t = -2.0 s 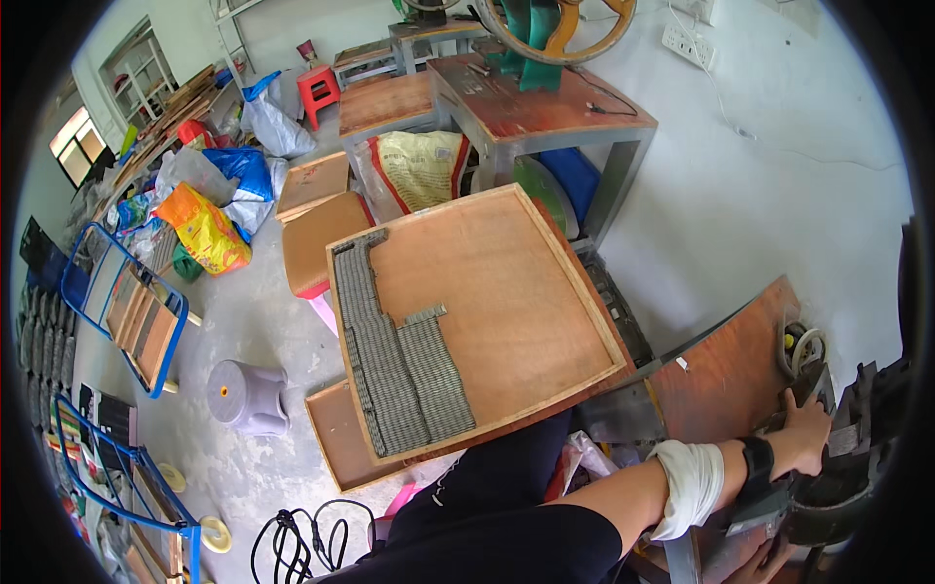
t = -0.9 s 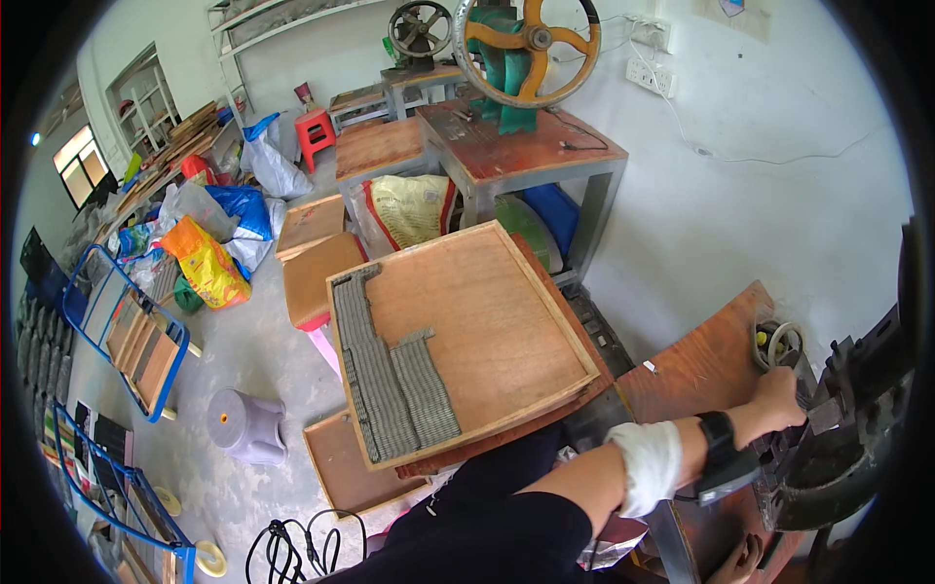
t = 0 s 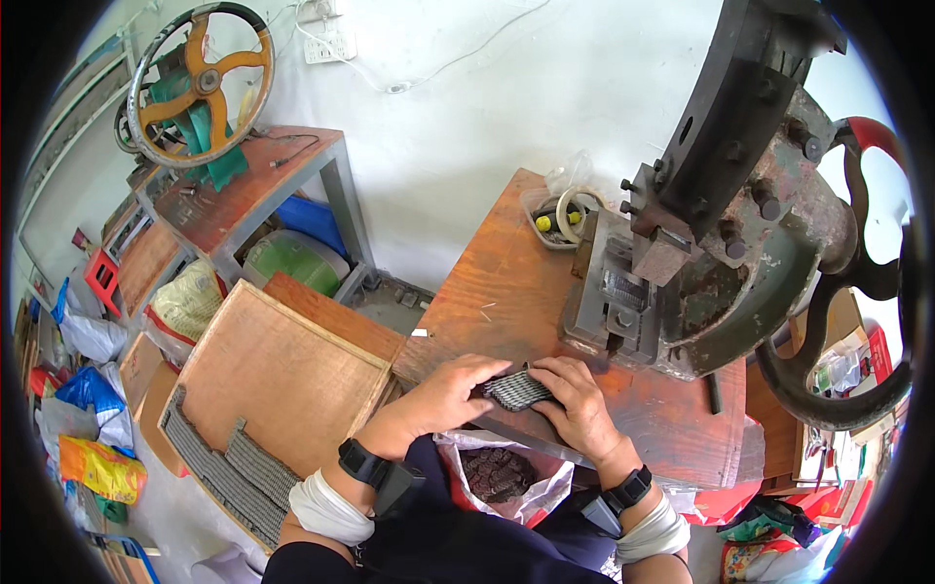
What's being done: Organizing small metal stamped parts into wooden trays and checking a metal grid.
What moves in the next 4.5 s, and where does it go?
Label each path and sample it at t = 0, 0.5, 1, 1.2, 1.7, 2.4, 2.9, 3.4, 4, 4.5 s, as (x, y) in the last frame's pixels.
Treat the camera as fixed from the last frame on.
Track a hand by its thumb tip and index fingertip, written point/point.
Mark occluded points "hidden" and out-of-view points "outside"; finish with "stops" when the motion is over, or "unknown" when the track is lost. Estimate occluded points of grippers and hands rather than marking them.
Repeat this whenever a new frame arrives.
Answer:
stack of metal link pieces: (516, 388) (514, 389) (529, 389) (529, 388) (256, 405) (220, 419) (229, 430) (248, 427) (239, 434) (232, 439)
short metal link band: hidden (501, 366) (496, 360) (496, 360) (496, 360) (496, 360) (496, 360) (496, 360) (504, 358) (558, 359)
left hand: (496, 406)/(510, 359) (490, 375)/(501, 338) (531, 406)/(522, 366) (529, 410)/(522, 372) (277, 414)/(268, 395) (233, 431)/(223, 411) (242, 445)/(235, 424) (255, 430)/(246, 421) (228, 430)/(224, 423) (181, 438)/(170, 430)
right hand: (541, 407)/(536, 371) (540, 405)/(524, 376) (543, 406)/(533, 367) (543, 407)/(540, 361) (562, 411)/(560, 374) (253, 424)/(245, 420) (259, 434)/(253, 436) (446, 415)/(436, 405) (526, 376)/(516, 343) (572, 368)/(565, 346)

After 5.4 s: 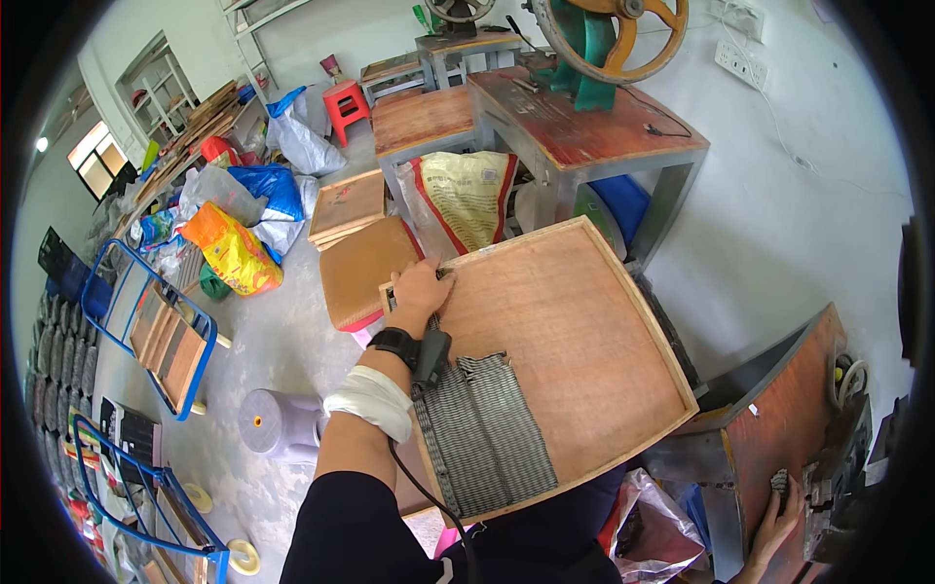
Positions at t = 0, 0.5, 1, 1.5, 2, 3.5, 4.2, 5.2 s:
left hand: (446, 273)/(437, 260) (426, 291)/(420, 267) (446, 281)/(439, 258) (409, 288)/(408, 279) (413, 289)/(414, 281) (406, 284)/(407, 281) (522, 436)/(541, 386) (515, 496)/(522, 453)
right hand: (781, 498)/(792, 479) (779, 493)/(790, 476) (719, 464)/(726, 445) (646, 408)/(646, 388) (452, 290)/(443, 269) (440, 292)/(432, 274) (759, 517)/(764, 512) (780, 548)/(789, 544)

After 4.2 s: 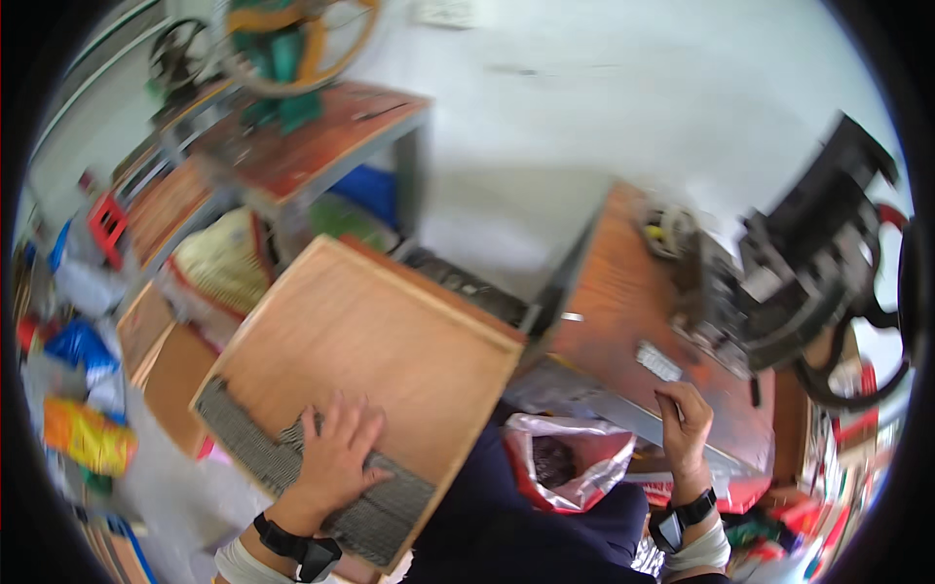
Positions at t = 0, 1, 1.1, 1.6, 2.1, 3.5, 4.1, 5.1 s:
left hand: (384, 463)/(368, 412) (424, 511)/(396, 476) (419, 506)/(395, 472) (407, 509)/(399, 473) (400, 509)/(393, 473) outside outside outside
right hand: (661, 397)/(663, 392) (713, 397)/(720, 388) (722, 408)/(734, 399) (726, 411)/(737, 399) (735, 420)/(742, 409) (687, 451)/(694, 407) (678, 449)/(688, 405) (691, 444)/(696, 405)

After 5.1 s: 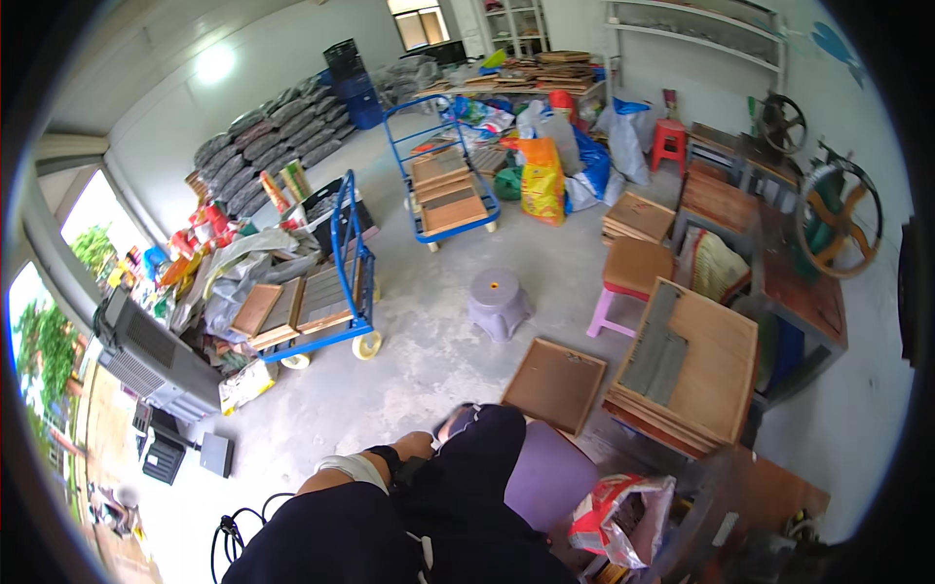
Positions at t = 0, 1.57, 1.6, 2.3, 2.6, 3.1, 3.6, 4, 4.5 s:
wooden tray partly filled with rows of metal bands: (690, 359) (690, 359) (690, 359) (695, 375) (690, 374) (688, 385) (684, 378) (677, 377) (572, 389)
left hand: (438, 452)/(435, 442) (418, 322)/(420, 315) (435, 316)/(438, 310) (522, 320)/(519, 326) (628, 290)/(625, 299) (682, 292)/(668, 297) (674, 284)/(658, 290) (661, 281)/(652, 292) (555, 292)/(545, 304)
right hand: (663, 577)/(691, 576) (544, 463)/(555, 471) (552, 463)/(565, 472) (634, 416)/(625, 421) (639, 419)/(634, 423) (656, 429)/(648, 434) (657, 435)/(645, 435) (654, 441)/(643, 454) (521, 453)/(510, 451)

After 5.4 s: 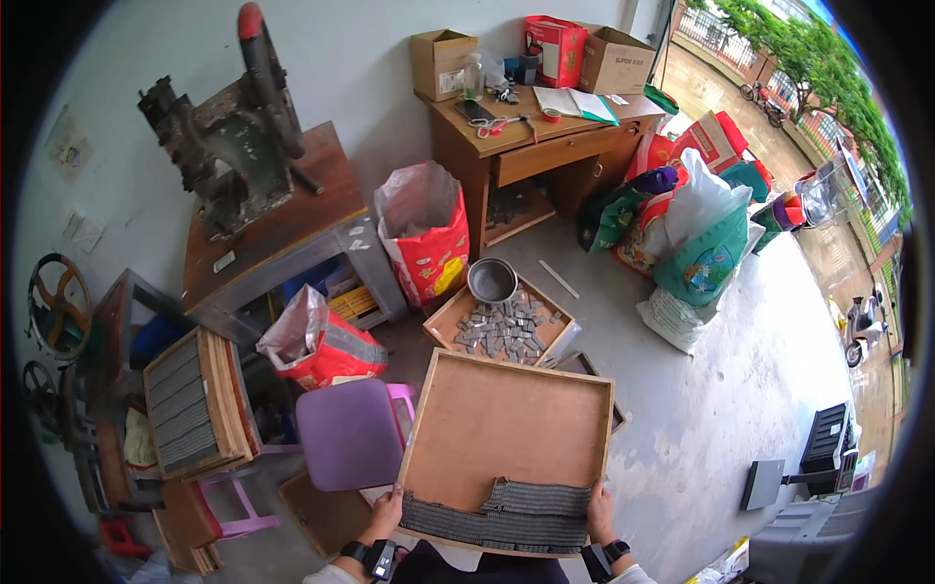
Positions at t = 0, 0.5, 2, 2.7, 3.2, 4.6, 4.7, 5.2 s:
wooden tray partly filled with rows of metal bands: (505, 453) (525, 377) (492, 316) (495, 316) (490, 308) (498, 318) stops
left hand: (394, 484)/(400, 497) (442, 422)/(443, 439) (455, 370)/(453, 385) (460, 377)/(466, 389) (451, 358)/(444, 369) (476, 374)/(472, 388) (472, 369)/(469, 385) (435, 370)/(438, 381)
right hand: (599, 478)/(586, 494) (603, 406)/(599, 420) (569, 312)/(574, 315) (573, 325)/(581, 334) (567, 338)/(565, 348) (583, 322)/(587, 327) (576, 318)/(582, 318) (559, 353)/(565, 367)

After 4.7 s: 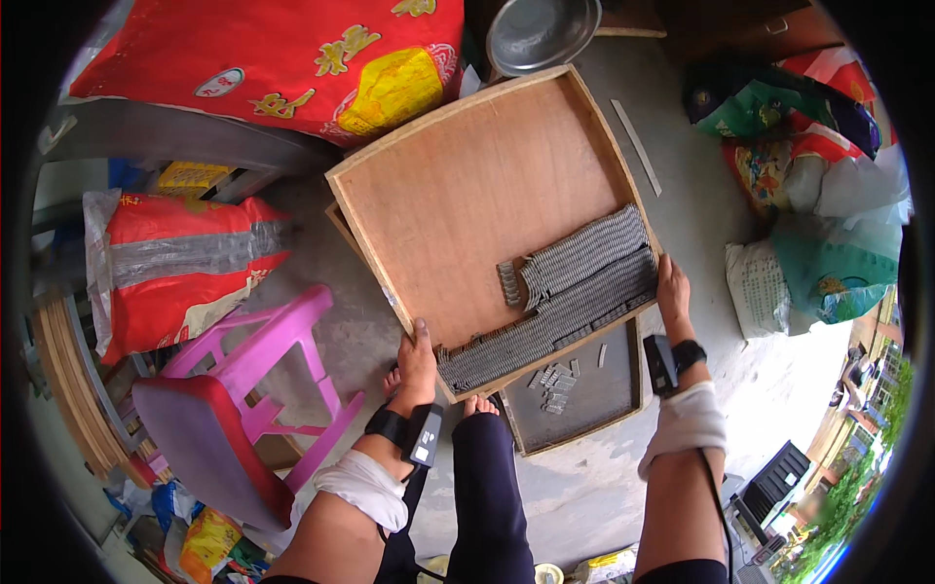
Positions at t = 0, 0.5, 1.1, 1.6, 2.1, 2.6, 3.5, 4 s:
wooden tray partly filled with rows of metal bands: (497, 229) (484, 267) (596, 467) (602, 505) (591, 382) (582, 386) (577, 397) (577, 397)
left hand: (418, 319)/(414, 333) (335, 326)/(350, 329) (495, 458)/(467, 454) (568, 488)/(543, 480) (544, 344)/(517, 340) (514, 341)/(504, 336) (276, 547)/(257, 531) outside
right hand: (654, 261)/(660, 258) (600, 324)/(598, 343) (587, 546)/(568, 529) (551, 574)/(542, 553) (572, 463)/(551, 446) (555, 462)/(532, 457) (540, 553)/(533, 551) (571, 545)/(574, 533)

